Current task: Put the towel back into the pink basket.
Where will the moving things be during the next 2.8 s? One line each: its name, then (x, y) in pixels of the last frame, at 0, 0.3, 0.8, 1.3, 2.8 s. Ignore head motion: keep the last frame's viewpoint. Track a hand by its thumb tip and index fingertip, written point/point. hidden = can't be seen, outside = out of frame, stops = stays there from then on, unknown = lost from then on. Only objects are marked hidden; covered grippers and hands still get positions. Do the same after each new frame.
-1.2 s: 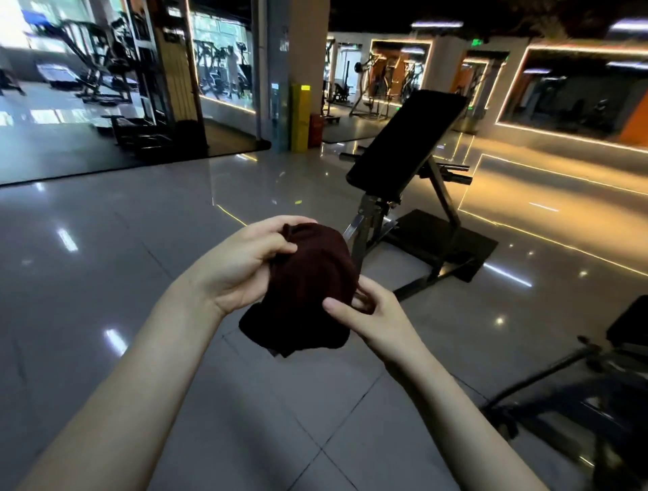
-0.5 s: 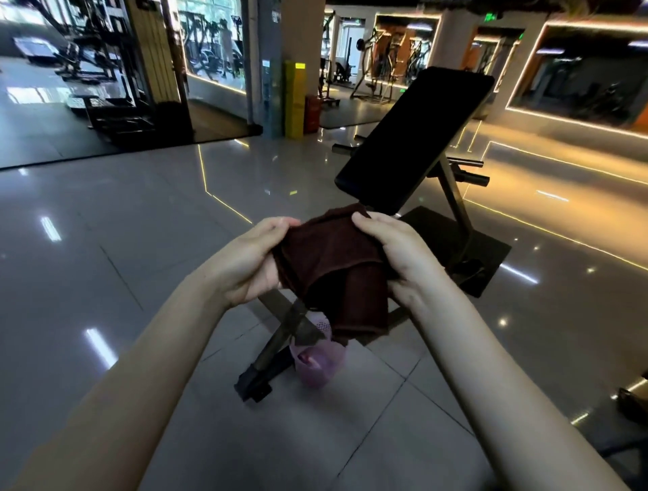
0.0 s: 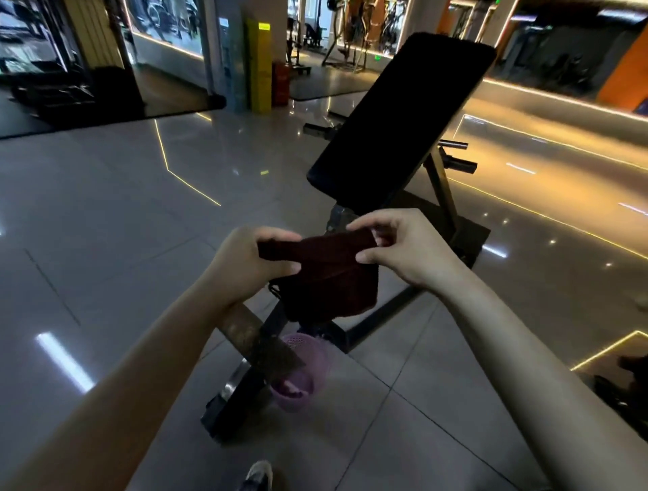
dark maroon towel: (324, 273) (325, 209) (320, 237) (325, 285) (301, 371)
left hand: (297, 267)/(308, 238) (303, 197)/(302, 205) (310, 231)/(308, 229) (315, 284)/(311, 277) unknown
right hand: (356, 254)/(345, 224) (342, 189)/(342, 192) (329, 223)/(333, 220) (333, 277)/(329, 272) (302, 364)/(299, 363)

